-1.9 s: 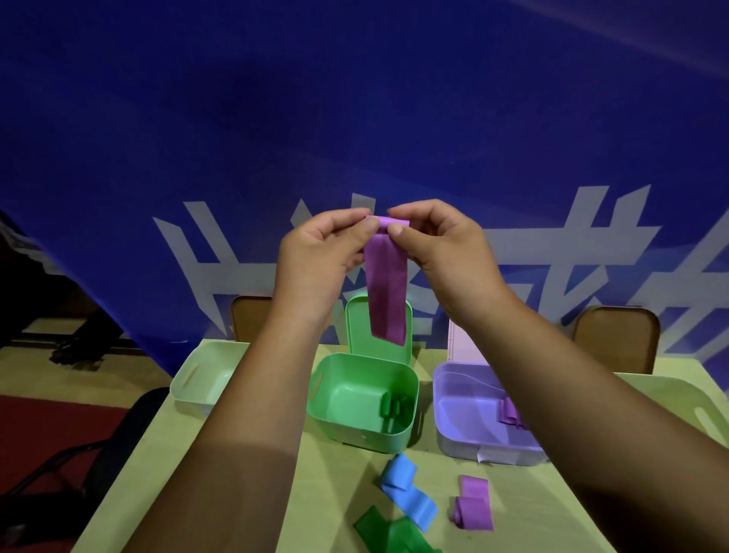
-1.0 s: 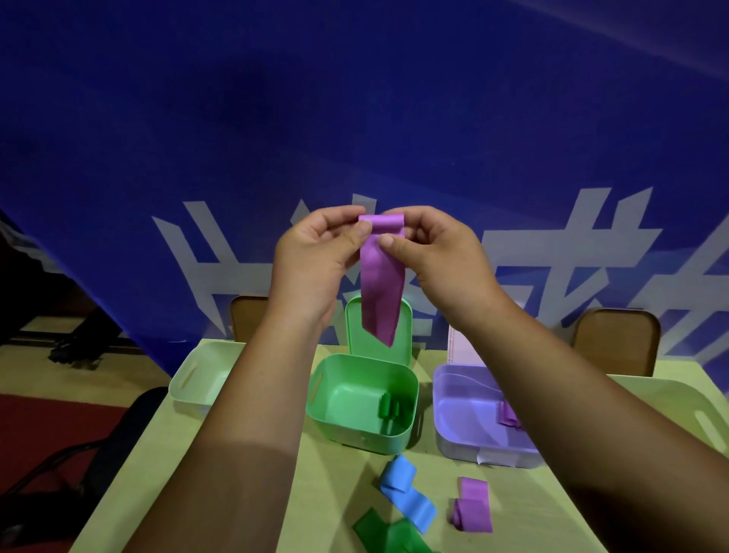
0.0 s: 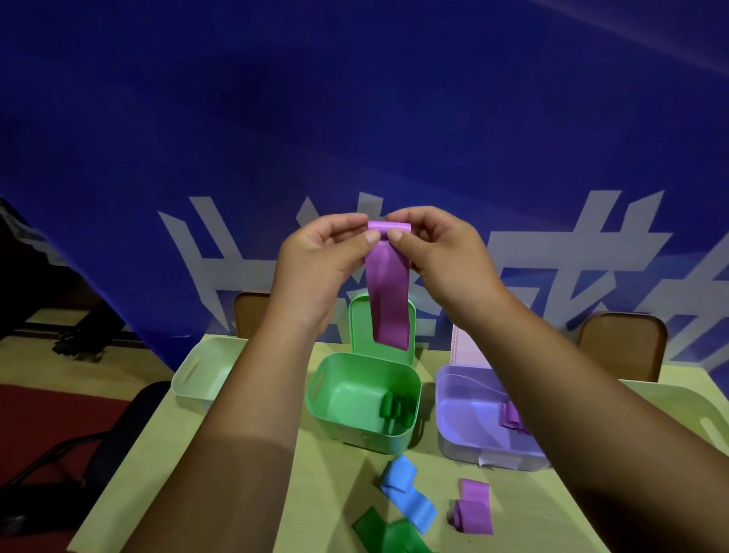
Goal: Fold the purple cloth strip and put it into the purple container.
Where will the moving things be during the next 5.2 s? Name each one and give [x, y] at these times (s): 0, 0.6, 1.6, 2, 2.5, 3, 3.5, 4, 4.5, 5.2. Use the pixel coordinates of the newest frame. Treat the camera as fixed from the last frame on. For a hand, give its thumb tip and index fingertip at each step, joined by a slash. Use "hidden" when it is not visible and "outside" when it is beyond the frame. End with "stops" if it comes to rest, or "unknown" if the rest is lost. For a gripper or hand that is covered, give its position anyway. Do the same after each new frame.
purple cloth strip: [388, 282] [386, 279] [388, 275] [379, 272] [371, 269] [379, 263] [374, 258] [374, 257] [370, 252] [354, 256]
left hand: [373, 239]/[365, 220] [373, 245]/[368, 223] [373, 244]/[372, 235] [366, 251]/[364, 224] [363, 244]/[359, 231] [363, 245]/[358, 228] [363, 237]/[363, 229] [362, 254]/[360, 228] [362, 257]/[361, 246] [352, 267]/[339, 238]
right hand: [396, 234]/[391, 226] [396, 226]/[389, 228] [390, 237]/[392, 227] [393, 230]/[385, 234] [382, 244]/[384, 227] [385, 229]/[382, 226] [382, 241]/[383, 224] [384, 231]/[376, 239] [369, 260]/[378, 247] [353, 269]/[363, 244]

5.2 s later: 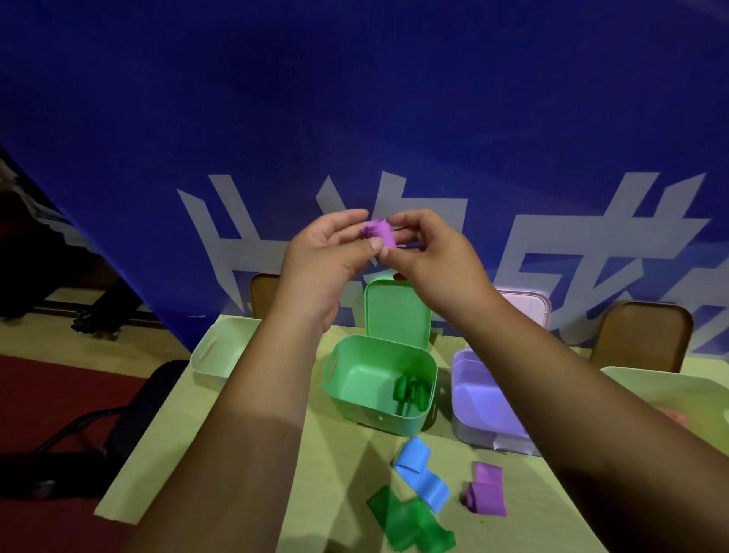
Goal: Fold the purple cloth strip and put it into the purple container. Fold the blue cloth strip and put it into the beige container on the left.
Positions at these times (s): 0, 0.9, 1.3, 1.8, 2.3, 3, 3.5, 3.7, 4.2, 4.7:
purple cloth strip: [382, 234] [507, 313] [521, 369] [510, 399] stops
left hand: [378, 246]/[365, 216] [507, 318]/[499, 302] [525, 370]/[503, 356] [517, 393]/[497, 388] [502, 388]/[497, 386] [506, 371]/[509, 378] [473, 399]/[479, 402] [431, 431]/[437, 434] [402, 475]/[414, 446] [405, 473]/[402, 453]
right hand: [380, 248]/[390, 222] [500, 326]/[515, 313] [556, 368]/[553, 373] [578, 380]/[570, 382] [576, 382]/[570, 386] [573, 377]/[567, 381] [507, 408]/[497, 417] [467, 454]/[467, 467] [440, 488]/[444, 477] [441, 486]/[435, 483]

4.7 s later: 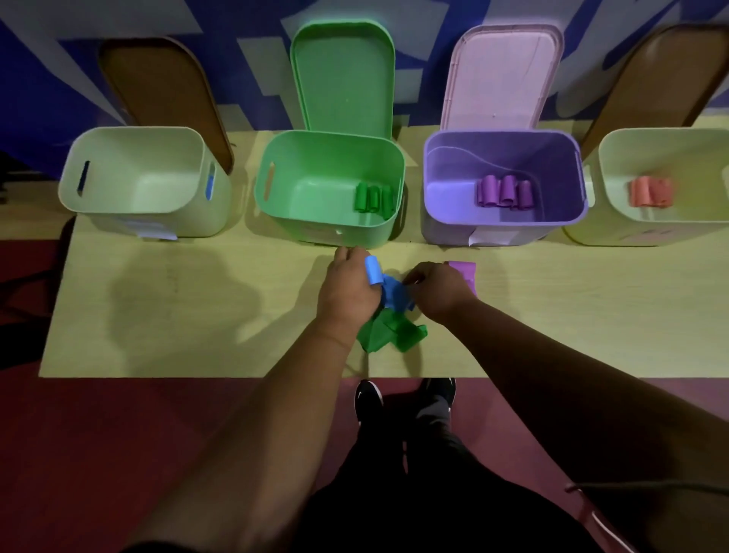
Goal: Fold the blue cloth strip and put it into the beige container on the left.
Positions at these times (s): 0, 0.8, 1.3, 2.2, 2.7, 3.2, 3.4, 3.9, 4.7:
blue cloth strip: [387, 286] [423, 175] outside outside outside outside outside outside outside
left hand: [373, 283]/[368, 265] [422, 68]/[442, 108] outside unknown
right hand: [413, 289]/[407, 287] [428, 121]/[439, 77] outside unknown

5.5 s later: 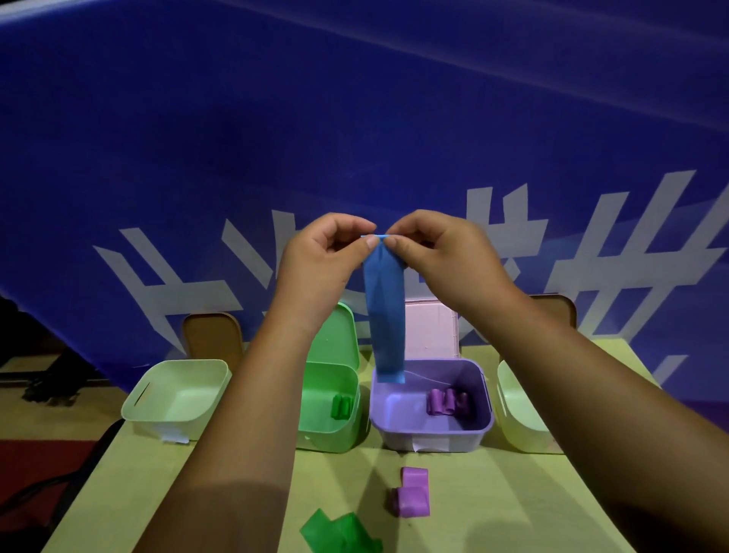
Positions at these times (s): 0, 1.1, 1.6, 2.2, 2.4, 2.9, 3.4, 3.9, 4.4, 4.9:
blue cloth strip: [386, 308] [399, 328] [403, 303] [408, 315] [408, 311] [398, 310] [385, 299] [398, 305] [384, 285] [385, 286]
left hand: [370, 241]/[371, 231] [382, 243]/[385, 241] [385, 245]/[386, 237] [387, 254]/[386, 228] [387, 255]/[386, 230] [390, 246]/[384, 236] [379, 244]/[377, 230] [375, 243]/[372, 234] [373, 243]/[369, 225] [375, 232]/[373, 222]
right hand: [392, 238]/[390, 239] [404, 242]/[402, 243] [409, 236]/[403, 237] [404, 238]/[401, 240] [406, 240]/[403, 238] [402, 240]/[399, 222] [393, 233]/[391, 224] [390, 238]/[394, 222] [387, 230]/[385, 221] [391, 227]/[389, 217]

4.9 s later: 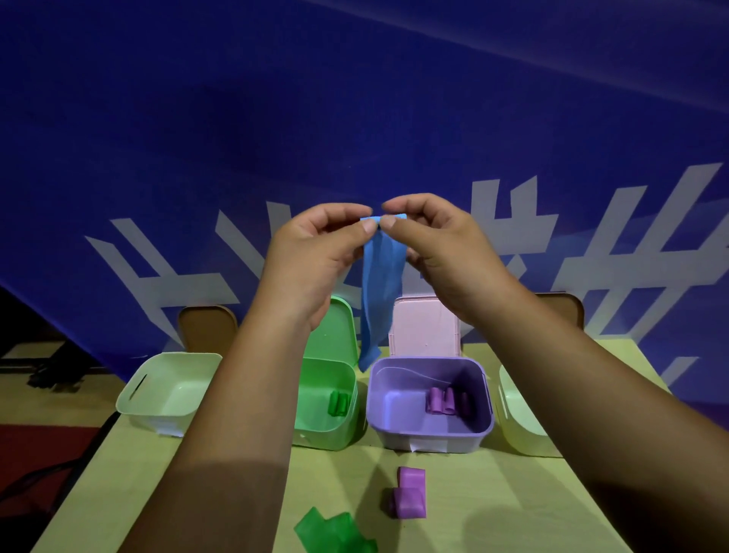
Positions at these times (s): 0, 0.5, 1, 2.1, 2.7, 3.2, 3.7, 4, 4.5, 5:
blue cloth strip: [380, 286] [402, 283] [384, 274] [378, 291] [381, 286] [384, 291] [385, 290] [389, 292] [387, 286] [400, 288]
left hand: [371, 228]/[368, 217] [385, 232]/[377, 220] [373, 233]/[370, 216] [361, 246]/[358, 232] [363, 250]/[356, 234] [370, 249]/[368, 229] [372, 253]/[365, 236] [375, 263]/[360, 232] [373, 258]/[368, 236] [381, 258]/[378, 244]
right hand: [388, 223]/[386, 212] [395, 227]/[394, 206] [396, 217]/[392, 213] [382, 243]/[382, 222] [385, 238]/[382, 225] [396, 231]/[393, 231] [391, 247]/[390, 232] [389, 241]/[385, 240] [393, 251]/[392, 231] [401, 251]/[402, 234]

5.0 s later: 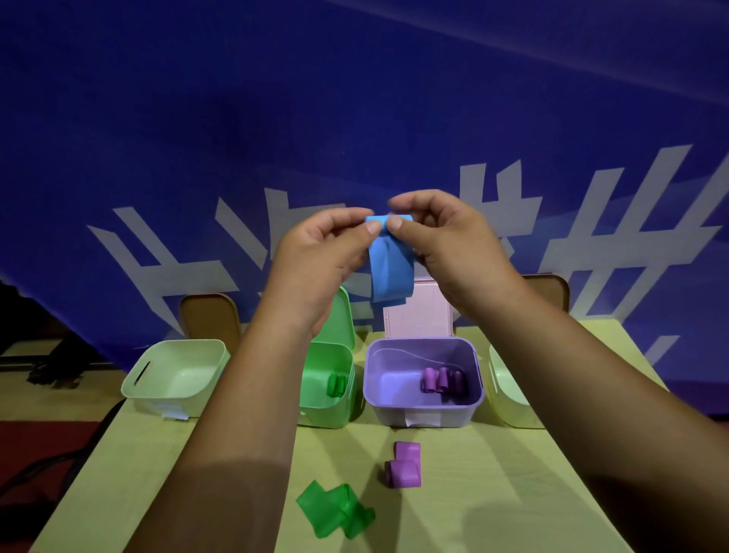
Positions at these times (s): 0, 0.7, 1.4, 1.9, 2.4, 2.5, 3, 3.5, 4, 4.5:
blue cloth strip: [391, 259] [389, 255] [386, 253] [387, 248] [377, 234] [376, 231] [377, 226] [378, 231] [388, 241] [384, 243]
left hand: [373, 230]/[370, 218] [369, 229]/[364, 217] [369, 229]/[366, 212] [370, 231]/[369, 211] [366, 222]/[367, 215] [365, 221]/[365, 210] [359, 216]/[362, 211] [364, 235]/[365, 216] [373, 247]/[369, 224] [378, 255]/[375, 232]
right hand: [391, 224]/[392, 208] [393, 220]/[389, 209] [392, 220]/[388, 213] [393, 212]/[388, 215] [389, 219]/[384, 205] [386, 215]/[381, 206] [391, 215]/[383, 207] [390, 226]/[384, 219] [392, 259]/[391, 223] [373, 259]/[390, 222]

